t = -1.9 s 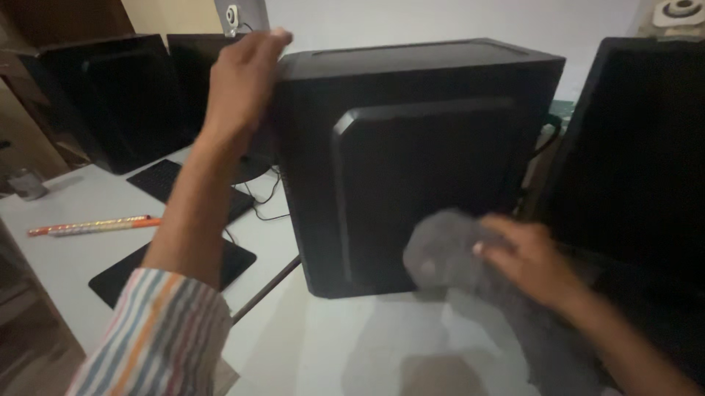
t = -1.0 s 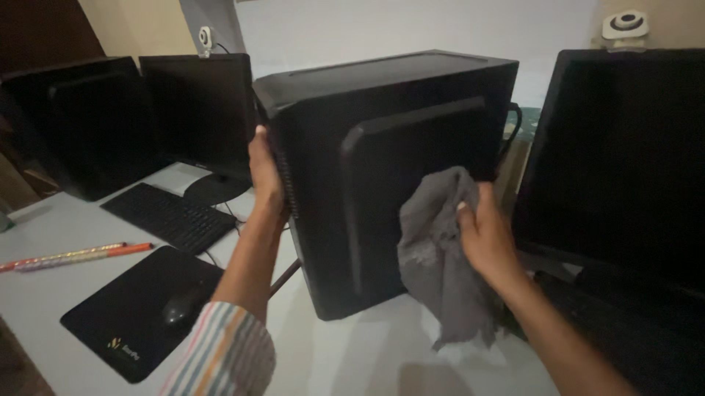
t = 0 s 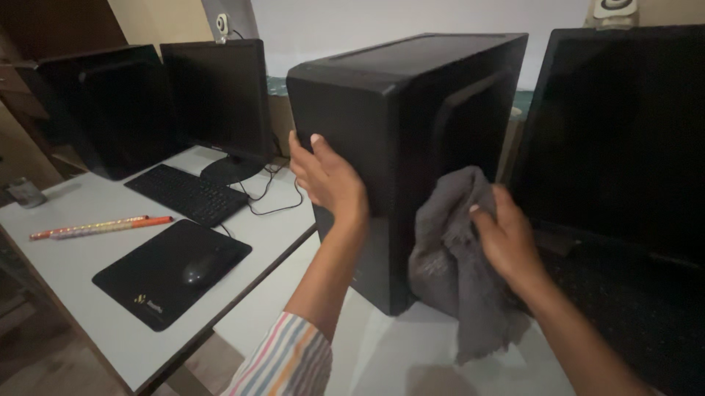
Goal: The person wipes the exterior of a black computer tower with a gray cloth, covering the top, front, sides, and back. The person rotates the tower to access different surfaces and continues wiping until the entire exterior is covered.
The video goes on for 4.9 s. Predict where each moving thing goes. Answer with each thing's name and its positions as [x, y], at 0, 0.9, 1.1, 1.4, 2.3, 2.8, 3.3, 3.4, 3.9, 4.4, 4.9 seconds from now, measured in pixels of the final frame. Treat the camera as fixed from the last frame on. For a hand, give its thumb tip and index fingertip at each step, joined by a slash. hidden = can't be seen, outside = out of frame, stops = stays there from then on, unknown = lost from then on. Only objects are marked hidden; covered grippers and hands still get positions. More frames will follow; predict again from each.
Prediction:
black computer tower with closed side panel: [402, 160] [404, 165] [406, 168] [407, 168] [413, 175] [413, 191] stops
gray cloth: [457, 259] [438, 287] [436, 301] [432, 303] [407, 356] [391, 368] [370, 344] [381, 356] [530, 381] [579, 382] [495, 395]
left hand: [316, 139]/[291, 135] [330, 183]/[302, 167] [332, 184]/[304, 169] [330, 186]/[305, 170] [323, 199]/[306, 178] [313, 211]/[297, 189] [313, 224]/[299, 202] [316, 227]/[303, 207] [343, 247]/[316, 217] [484, 317]/[512, 273] [484, 317]/[502, 272]
right hand: [475, 208]/[476, 193] [409, 297]/[443, 201] [403, 314]/[433, 212] [408, 313]/[430, 222] [366, 366]/[357, 295] [313, 352]/[323, 297] [296, 349]/[294, 303] [310, 382]/[298, 329] outside/[446, 347] [476, 356]/[476, 299] outside

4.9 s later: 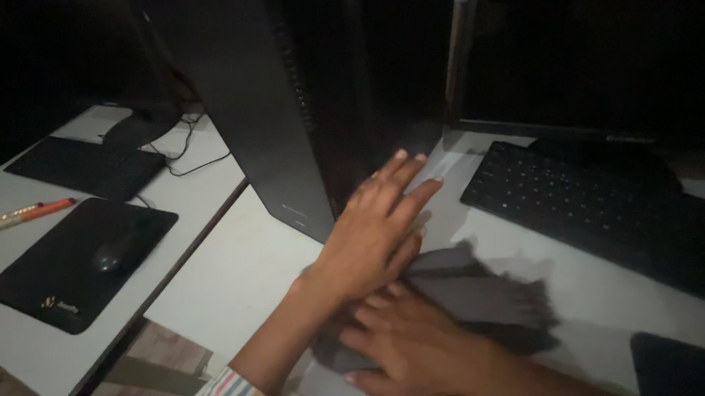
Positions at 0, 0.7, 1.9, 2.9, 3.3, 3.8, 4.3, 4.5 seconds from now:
gray cloth: [441, 308] [334, 296] [525, 299] [536, 297] [530, 301] [521, 304] [523, 296] [535, 286]
left hand: [419, 233]/[435, 180] [409, 225]/[412, 185] [429, 222]/[437, 187] [424, 220]/[427, 188] [436, 225]/[440, 195] [435, 226]/[437, 198] [436, 231]/[440, 201] [438, 233]/[441, 199]
right hand: [355, 384]/[344, 331] [269, 327]/[250, 272] [430, 328]/[411, 269] [448, 322]/[425, 258] [433, 320]/[420, 260] [421, 330]/[408, 277] [430, 322]/[418, 267] [427, 287]/[425, 234]

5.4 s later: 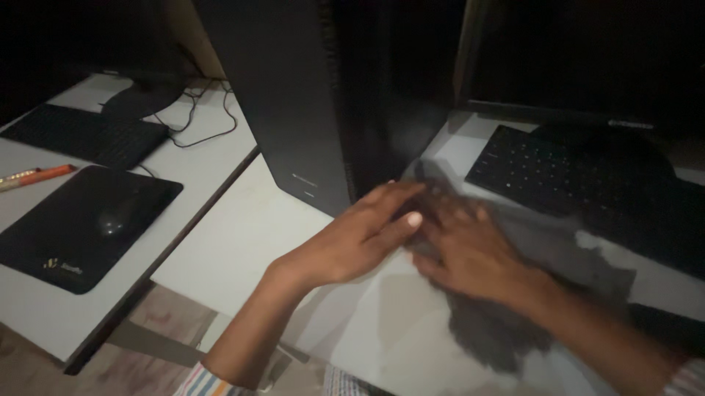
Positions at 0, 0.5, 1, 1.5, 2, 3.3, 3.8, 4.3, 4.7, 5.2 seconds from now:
gray cloth: [512, 270] [471, 295] [521, 261] [492, 258] [496, 256] [480, 298] [487, 270] [477, 323] [483, 371] [483, 371]
black keyboard: [589, 189] [589, 189] [589, 189] [589, 189] [589, 189] [589, 189] [589, 189] [589, 189] outside [645, 184]
left hand: [414, 219]/[415, 186] [400, 222]/[405, 199] [439, 248]/[430, 193] [440, 245]/[428, 197] [439, 231]/[426, 193] [478, 180]/[488, 145] [441, 140]/[464, 88] [444, 161]/[453, 122] [514, 192]/[507, 152] [549, 198]/[554, 141]
right hand: [415, 264]/[417, 217] [372, 328]/[357, 278] [430, 268]/[422, 215] [426, 252]/[428, 203] [427, 243]/[430, 198] [396, 230]/[409, 180] [442, 203]/[423, 161] [375, 246]/[386, 219] [648, 228]/[686, 191] [695, 226]/outside

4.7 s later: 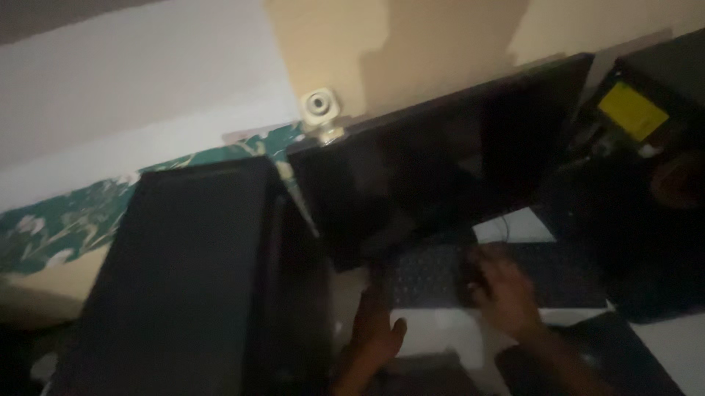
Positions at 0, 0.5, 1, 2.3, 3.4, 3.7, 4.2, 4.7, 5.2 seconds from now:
gray cloth: [430, 376] [430, 376] [430, 376] [430, 376] [430, 376] [430, 376] [430, 376] outside outside
black keyboard: [490, 275] [456, 267] [449, 278] [471, 290] [466, 291] [463, 314] [447, 363] [428, 373] [428, 373]
black computer mouse: [578, 354] [578, 354] [578, 354] [548, 333] [586, 320] [596, 374] stops
left hand: [402, 319]/[380, 283] [419, 293]/[399, 245] [408, 295]/[390, 261] [425, 353]/[396, 281] [414, 364]/[385, 289] [410, 324]/[392, 273] [409, 327]/[390, 261] [407, 375]/[399, 295] [398, 380]/[392, 303]
right hand: [473, 290]/[476, 255] [489, 258]/[501, 230] [481, 266]/[489, 236] [544, 359]/[547, 310] [568, 332]/[603, 309] [512, 312]/[526, 288] [422, 326]/[421, 292] outside/[400, 391] outside

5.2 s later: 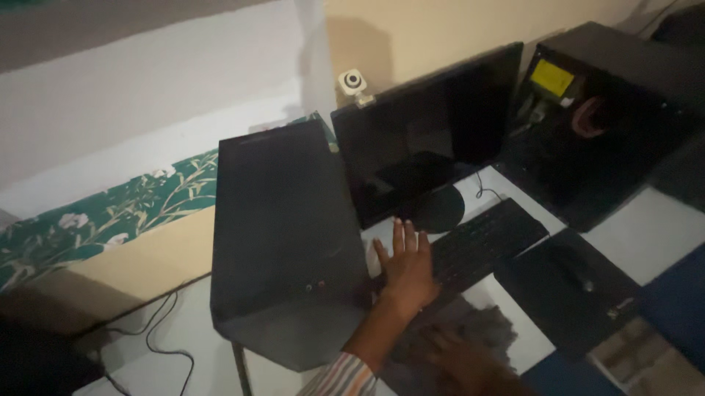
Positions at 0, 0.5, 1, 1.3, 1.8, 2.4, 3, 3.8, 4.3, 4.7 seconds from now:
black computer tower with closed side panel: [292, 247] [292, 247] [295, 257] [281, 257] [297, 257] [303, 259] [293, 262] [309, 231] stops
gray cloth: [457, 341] [456, 331] hidden hidden hidden [425, 319] [434, 345] [300, 199] [276, 205] [245, 183]
left hand: [434, 284]/[419, 230] [443, 268]/[426, 210] [265, 207]/[212, 174] [240, 225]/[206, 199] [245, 224]/[210, 199] [246, 229]/[211, 206] [248, 233]/[208, 215] [243, 191]/[166, 111] [282, 224]/[260, 185] [253, 174]/[226, 144]
right hand: [440, 387]/[417, 356] [414, 355]/[404, 340] [351, 218]/[348, 209] [306, 204]/[331, 177] [307, 194]/[324, 173] [396, 331]/[391, 311] [430, 352]/[403, 316] [225, 105]/[228, 58] [281, 162]/[272, 138] [279, 175]/[282, 144]

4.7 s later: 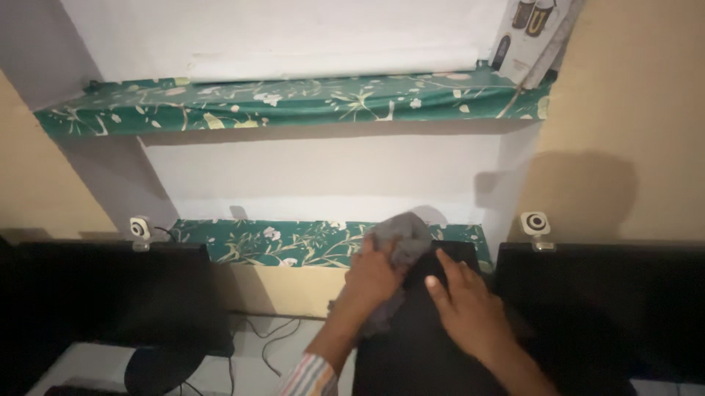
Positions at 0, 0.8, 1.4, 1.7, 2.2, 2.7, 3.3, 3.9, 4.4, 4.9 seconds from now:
gray cloth: [394, 259] [390, 267] [390, 261] [347, 312] [343, 377] [343, 354] [330, 373] [324, 391] [338, 358] [330, 374]
left hand: [409, 267]/[399, 234] [402, 281]/[392, 246] [398, 264]/[391, 238] [342, 310]/[332, 294] [361, 393]/[362, 378] [365, 357]/[367, 342] [347, 375]/[346, 345] outside/[343, 365] [362, 363]/[355, 333] [354, 383]/[348, 352]
right hand: [431, 281]/[444, 253] [430, 292]/[434, 264] [430, 291]/[432, 261] [426, 293]/[429, 262] [403, 296]/[408, 262] [395, 295]/[401, 261] [396, 289]/[401, 257] [397, 290]/[402, 258] [401, 296]/[404, 263] [403, 289]/[406, 262]

